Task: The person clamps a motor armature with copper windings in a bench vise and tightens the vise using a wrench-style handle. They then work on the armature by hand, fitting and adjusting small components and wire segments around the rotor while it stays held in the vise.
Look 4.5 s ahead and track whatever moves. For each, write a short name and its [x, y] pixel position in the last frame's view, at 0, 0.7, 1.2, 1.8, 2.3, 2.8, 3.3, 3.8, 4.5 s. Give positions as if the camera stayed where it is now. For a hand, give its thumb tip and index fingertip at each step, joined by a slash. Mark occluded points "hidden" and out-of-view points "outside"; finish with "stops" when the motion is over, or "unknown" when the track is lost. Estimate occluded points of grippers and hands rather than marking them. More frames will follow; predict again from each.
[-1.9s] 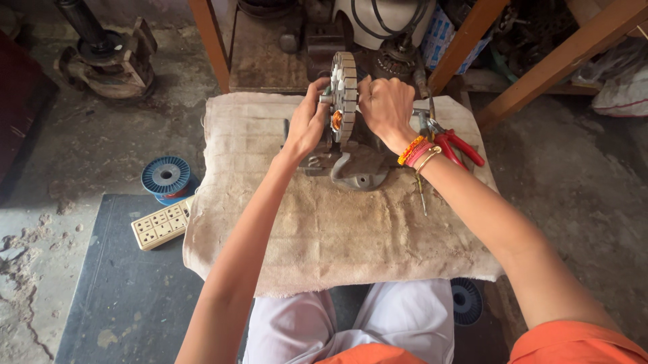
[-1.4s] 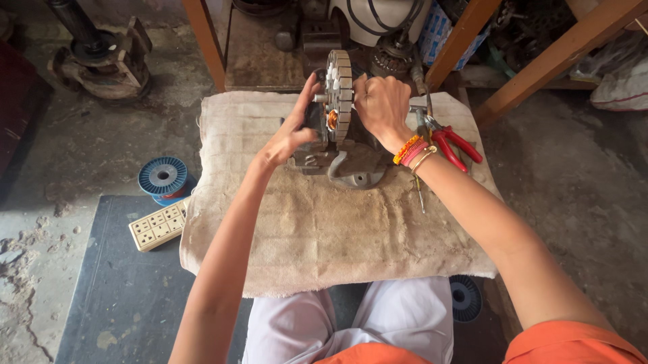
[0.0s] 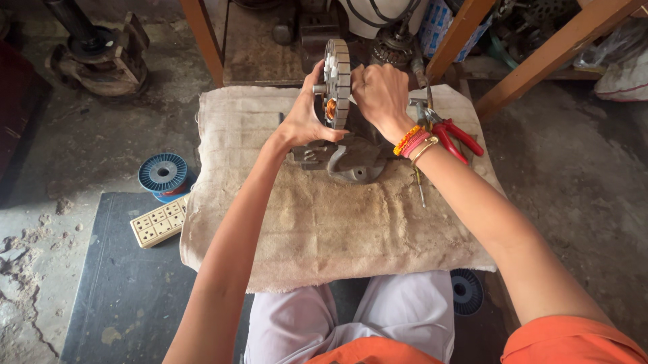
steel vise handle bar: [281, 118] [281, 135] [282, 130] [282, 123] [282, 123] [282, 123] [282, 123] [282, 139] [284, 150]
left hand: [344, 136]/[323, 57] [280, 108]/[275, 114] [321, 132]/[301, 79] [349, 143]/[319, 69] [350, 151]/[320, 56] [349, 140]/[324, 50] [316, 121]/[281, 53] [285, 109]/[273, 108] [286, 124]/[290, 122]

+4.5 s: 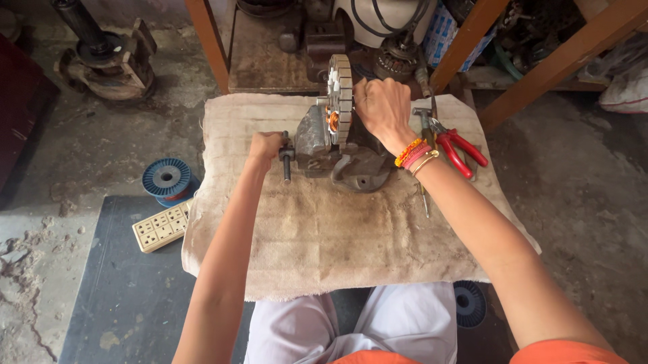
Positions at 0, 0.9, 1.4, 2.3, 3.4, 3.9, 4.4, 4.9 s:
left hand: [289, 131]/[294, 129] [288, 160]/[295, 165] [287, 174]/[295, 179] [289, 171]/[271, 155] [296, 169]/[281, 147] [296, 169]/[282, 147] [298, 170]/[282, 148] [299, 169]/[289, 149]

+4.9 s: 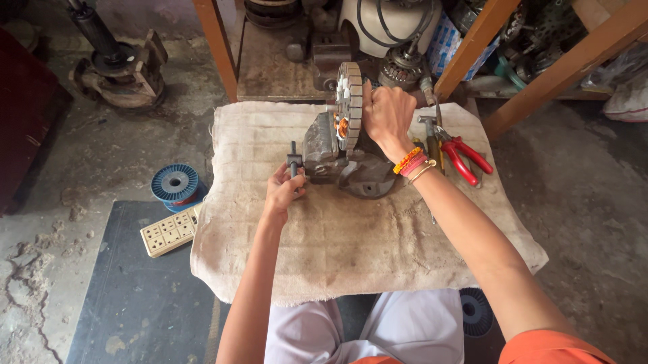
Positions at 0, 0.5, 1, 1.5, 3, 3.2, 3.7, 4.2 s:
steel vise handle bar: [294, 163] [293, 166] [293, 170] [294, 175] [293, 156] [294, 156] [293, 186] [293, 149]
left hand: [304, 176]/[295, 156] [306, 174]/[301, 156] [304, 182]/[303, 179] [297, 171]/[305, 173] [320, 193]/[296, 159] [322, 193]/[295, 159] [298, 239]/[290, 158] [296, 191]/[289, 135]

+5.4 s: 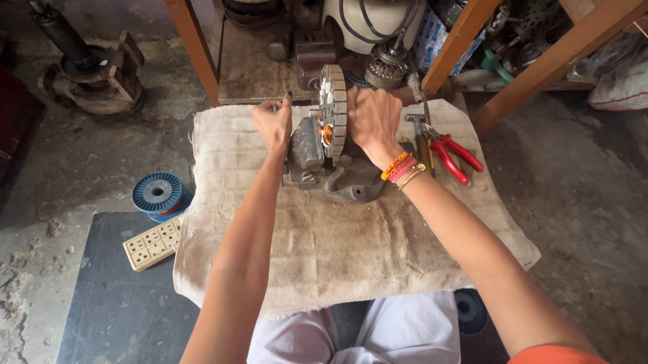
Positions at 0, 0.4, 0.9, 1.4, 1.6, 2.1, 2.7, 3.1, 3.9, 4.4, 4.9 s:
steel vise handle bar: [277, 116] [276, 115] [277, 125] [278, 142] [277, 140] [276, 138] [275, 137] [279, 135] [274, 142] [274, 133] [275, 118]
left hand: [288, 88]/[283, 105] [295, 90]/[285, 107] [290, 103]/[284, 118] [292, 85]/[286, 96] [289, 83]/[287, 98] [300, 87]/[287, 102] [306, 104]/[281, 92] [306, 103]/[282, 98] [282, 96]/[277, 93] [313, 106]/[312, 88] [317, 105]/[316, 92]
right hand: [351, 86]/[360, 114] [350, 86]/[359, 114] [352, 88]/[363, 118] [362, 93]/[360, 103] [300, 192]/[299, 185] [273, 146]/[293, 124] [278, 146]/[290, 123] [281, 136]/[292, 119] [277, 170]/[279, 153] [346, 103]/[342, 86] [340, 105]/[337, 95]

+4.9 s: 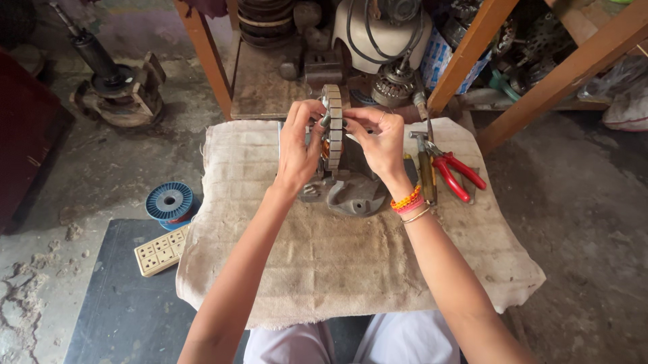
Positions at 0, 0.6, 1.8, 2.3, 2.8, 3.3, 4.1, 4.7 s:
motor armature with copper windings: [332, 126] [332, 127] [334, 127] [343, 126] [351, 125] [344, 122] [337, 123] [320, 123]
left hand: [323, 121]/[322, 109] [317, 123]/[324, 108] [315, 125]/[326, 108] [308, 124]/[320, 107] [312, 135]/[324, 120] [313, 142]/[325, 126] [342, 151]/[326, 110] [326, 153]/[316, 113]
right hand: [345, 121]/[343, 112] [344, 119]/[340, 114] [347, 118]/[344, 110] [357, 119]/[353, 112] [364, 118]/[364, 111] [340, 141]/[339, 121] [371, 131]/[368, 121] [341, 134]/[338, 125]

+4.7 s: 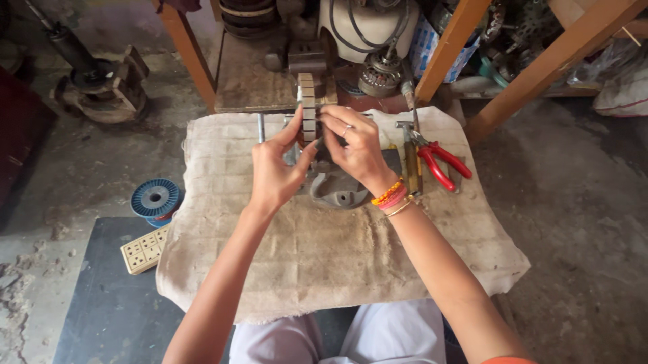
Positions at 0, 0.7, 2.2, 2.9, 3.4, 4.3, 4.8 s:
motor armature with copper windings: [307, 115] [301, 114] [318, 114] stops
left hand: [312, 145]/[300, 104] [308, 146]/[294, 104] [324, 146]/[309, 105] [325, 158]/[305, 108] [328, 164]/[306, 107] [325, 178]/[307, 110] [305, 190]/[274, 130]
right hand: [327, 126]/[323, 116] [319, 124]/[315, 115] [332, 127]/[329, 114] [340, 152]/[327, 122] [340, 153]/[332, 116] [343, 154]/[333, 112] [335, 156]/[336, 145]

